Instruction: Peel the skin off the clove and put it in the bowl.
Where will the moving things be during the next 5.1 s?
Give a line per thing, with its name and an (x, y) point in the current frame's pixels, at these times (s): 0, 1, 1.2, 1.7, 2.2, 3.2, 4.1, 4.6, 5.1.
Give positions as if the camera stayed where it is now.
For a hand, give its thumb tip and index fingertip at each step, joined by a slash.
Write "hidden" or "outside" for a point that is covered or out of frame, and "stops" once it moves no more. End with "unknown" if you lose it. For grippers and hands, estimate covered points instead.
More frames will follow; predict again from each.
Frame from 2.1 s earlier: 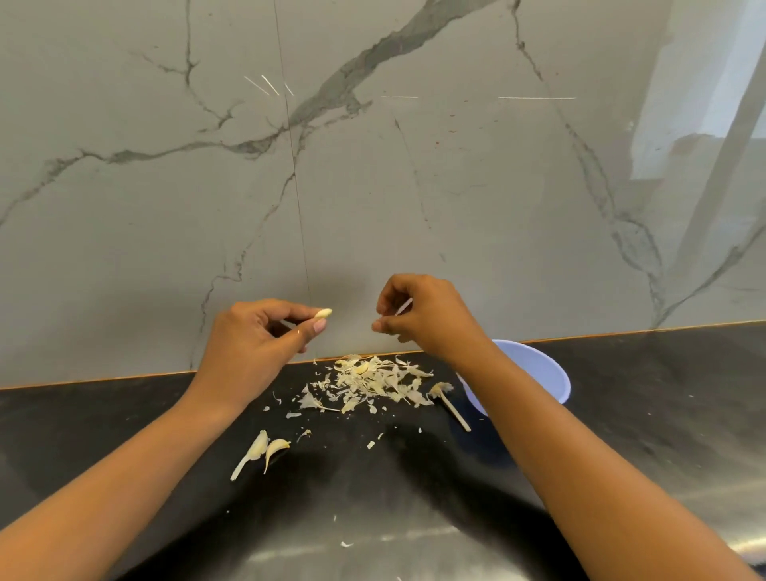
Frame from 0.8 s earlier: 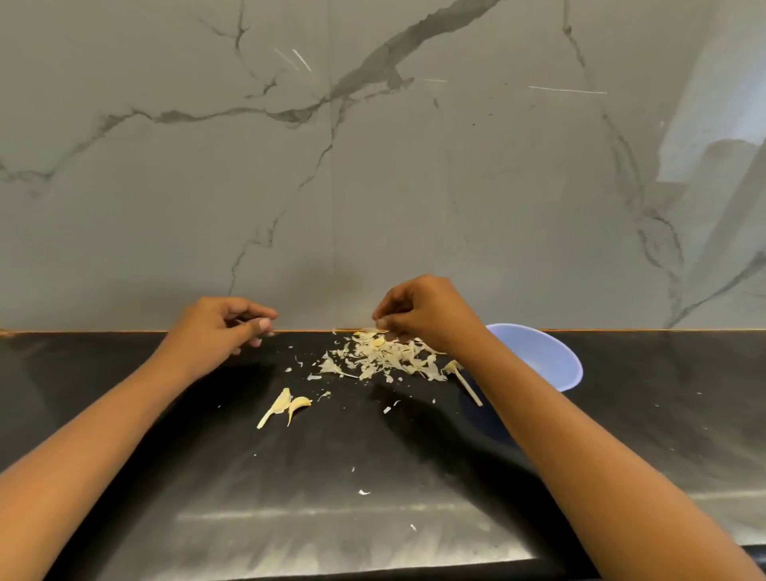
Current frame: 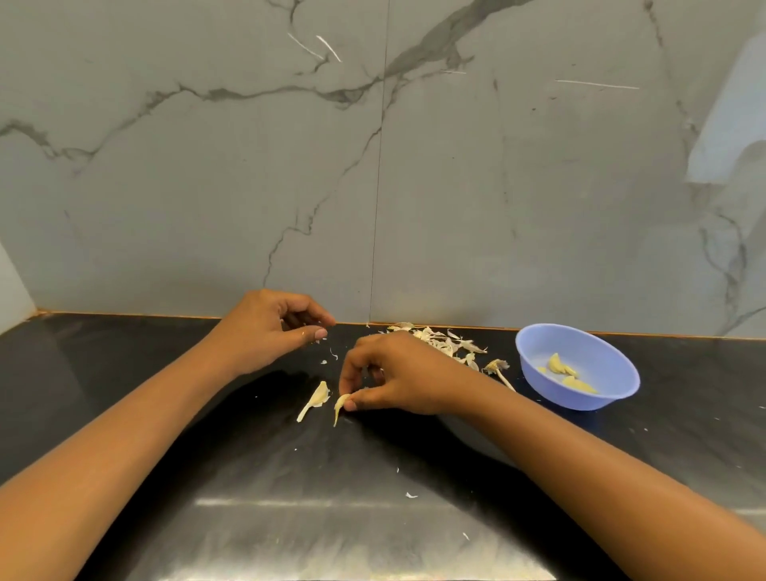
small curved garlic clove: (343, 401) (374, 308) (393, 306) hidden hidden (405, 284) (400, 292) stops
left hand: (325, 334)/(337, 324) (359, 321)/(365, 320) (346, 316)/(356, 318) (340, 321)/(344, 321) (354, 337)/(374, 304) (408, 292)/(408, 283) (401, 301)/(400, 295) (400, 306)/(401, 298) (402, 303)/(409, 292)
right hand: (340, 403)/(341, 393) (372, 311)/(377, 302) (390, 309)/(392, 299) (411, 359)/(405, 361) (412, 383)/(413, 385) (410, 282)/(407, 286) (404, 289)/(402, 293) (403, 299)/(402, 303) (407, 287)/(407, 289)

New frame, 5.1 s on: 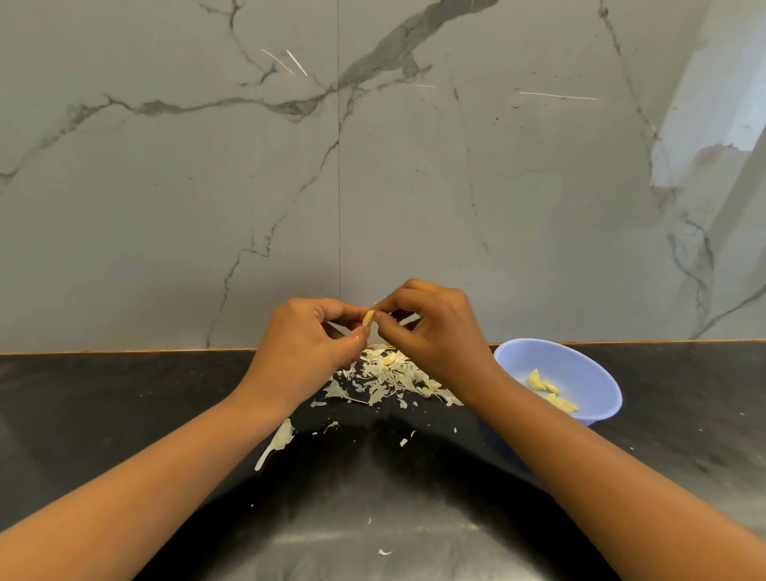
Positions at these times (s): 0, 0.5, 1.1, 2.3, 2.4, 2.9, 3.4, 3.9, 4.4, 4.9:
small curved garlic clove: (369, 317) (371, 322) (366, 323) (368, 327) (368, 327) (369, 326) (370, 332) (371, 333) (376, 337) (370, 332)
right hand: (375, 310)/(375, 311) (382, 315)/(378, 318) (373, 316)/(371, 322) (377, 326)/(375, 331) (379, 326)/(375, 331) (379, 323)/(375, 327) (376, 332)/(375, 334) (379, 329)/(376, 329) (396, 305)/(395, 308) (392, 330)/(405, 331)

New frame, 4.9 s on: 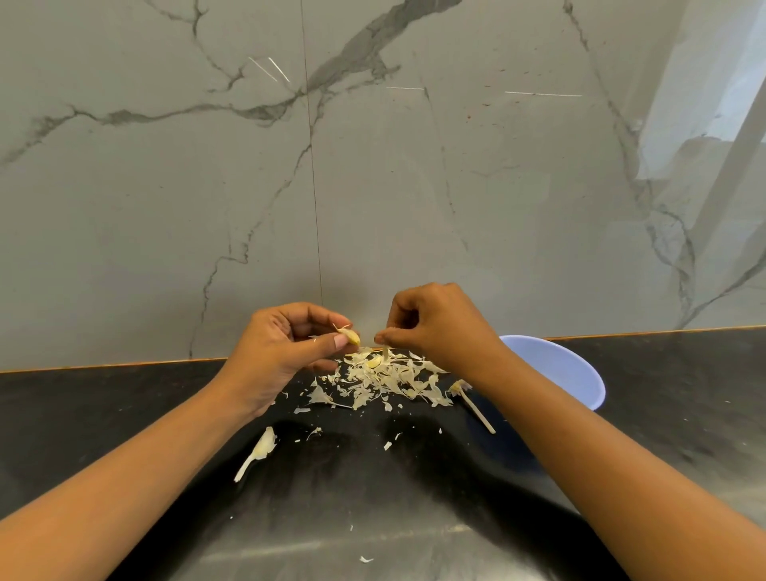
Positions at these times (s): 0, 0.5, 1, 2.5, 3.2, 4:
left hand: (345, 343)/(348, 326) (341, 330)/(342, 315) (346, 335)/(343, 324) (346, 328)/(344, 320) (346, 331)/(346, 322) (340, 323)/(340, 316)
right hand: (374, 332)/(387, 333) (355, 330)/(351, 332) (354, 332)/(357, 337) (354, 330)/(361, 318) (347, 335)/(357, 335) (351, 327)/(349, 321)

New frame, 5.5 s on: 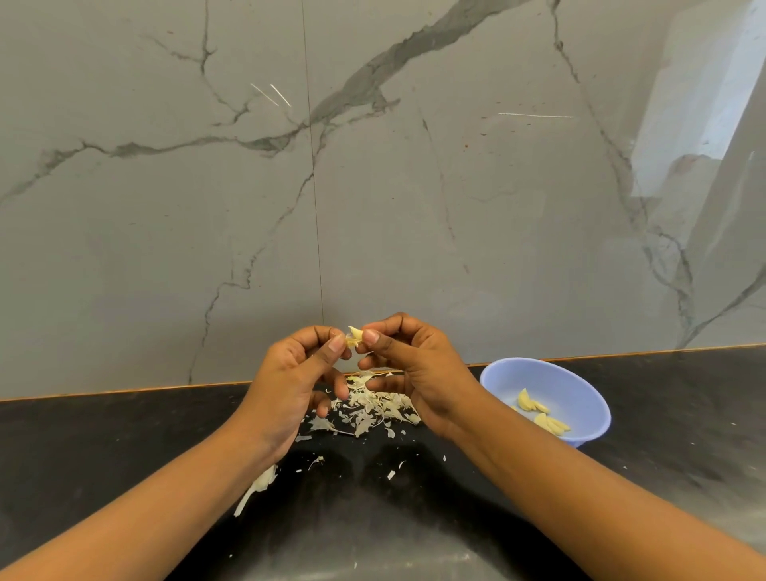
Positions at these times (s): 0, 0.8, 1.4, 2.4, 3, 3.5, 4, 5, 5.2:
small curved garlic clove: (356, 335) (388, 312) (449, 345) (394, 353) (381, 351) (378, 354) (385, 360) (520, 369) hidden
left hand: (344, 341)/(353, 346) (336, 343)/(350, 330) (376, 354)/(365, 360) (385, 359)/(388, 348) (371, 353)/(376, 351) (364, 349)/(370, 348) (383, 355)/(383, 351) (340, 358)/(364, 330) (331, 369)/(356, 355)
right hand: (364, 335)/(362, 335) (396, 311)/(383, 320) (458, 346)/(441, 358) (426, 363)/(404, 351) (384, 360)/(385, 341) (393, 365)/(407, 353) (386, 347)/(388, 353) (522, 372)/(512, 343) (509, 338)/(490, 327)

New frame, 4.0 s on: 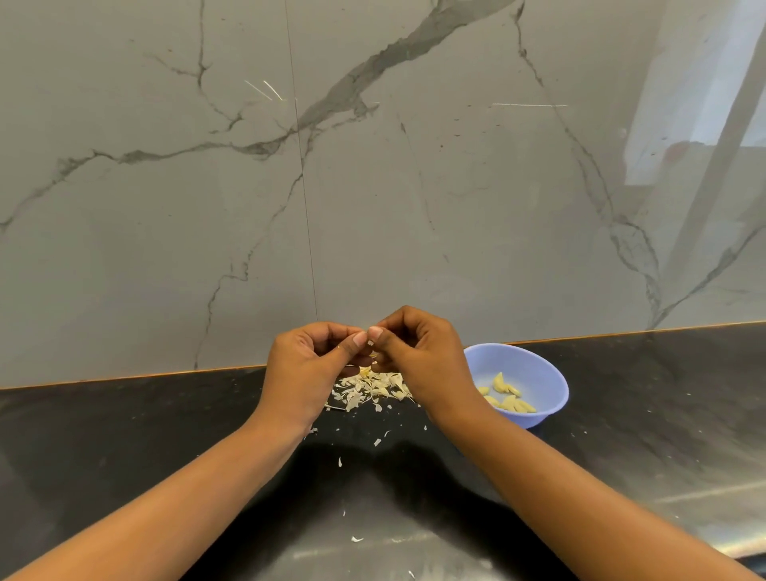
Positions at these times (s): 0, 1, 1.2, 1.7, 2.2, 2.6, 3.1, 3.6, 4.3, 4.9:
small curved garlic clove: (370, 341) (490, 347) hidden hidden hidden hidden hidden hidden hidden hidden
garlic clove with long papery tail: (265, 447) (265, 447) (265, 447) (265, 447) (263, 449) (303, 377) (299, 367) (306, 362) (305, 355) (302, 336)
left hand: (367, 336)/(368, 333) (331, 341)/(352, 316) (323, 351)/(345, 338) (280, 371)/(244, 395) (265, 358)/(279, 327) (295, 372)/(304, 369) (297, 359)/(300, 359) (297, 360)/(300, 356) (296, 350)/(301, 347) (290, 339)/(290, 333)
right hand: (370, 330)/(372, 335) (492, 349)/(484, 325) (480, 320)/(463, 310) (321, 334)/(344, 374) (262, 447)/(253, 438) (308, 379)/(310, 376) (312, 374)/(311, 376) (316, 360)/(318, 366) (320, 354)/(316, 362) (301, 342)/(305, 332)

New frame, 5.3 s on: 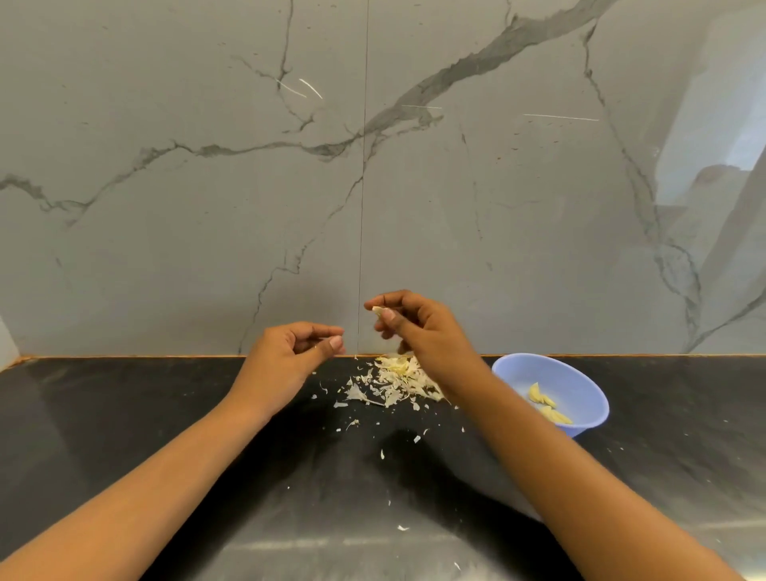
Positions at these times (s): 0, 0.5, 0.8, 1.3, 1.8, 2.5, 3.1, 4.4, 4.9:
garlic clove with long papery tail: (379, 310) (382, 379) (376, 368) (367, 353) (359, 343) (359, 346) stops
left hand: (338, 338)/(343, 332) (339, 384)/(344, 361) (341, 394)/(343, 363) (349, 371)/(351, 341) (360, 349)/(360, 336) (358, 358)/(360, 331) (358, 353)/(360, 358) (357, 349)/(363, 361) (353, 350)/(361, 353)
right hand: (382, 311)/(369, 303) (380, 379)/(384, 378) (379, 385)/(378, 382) (370, 348)/(370, 348) (357, 342)/(361, 345) (359, 356)/(363, 348) (366, 345)/(365, 348) (373, 347)/(363, 339) (372, 348)/(365, 347)

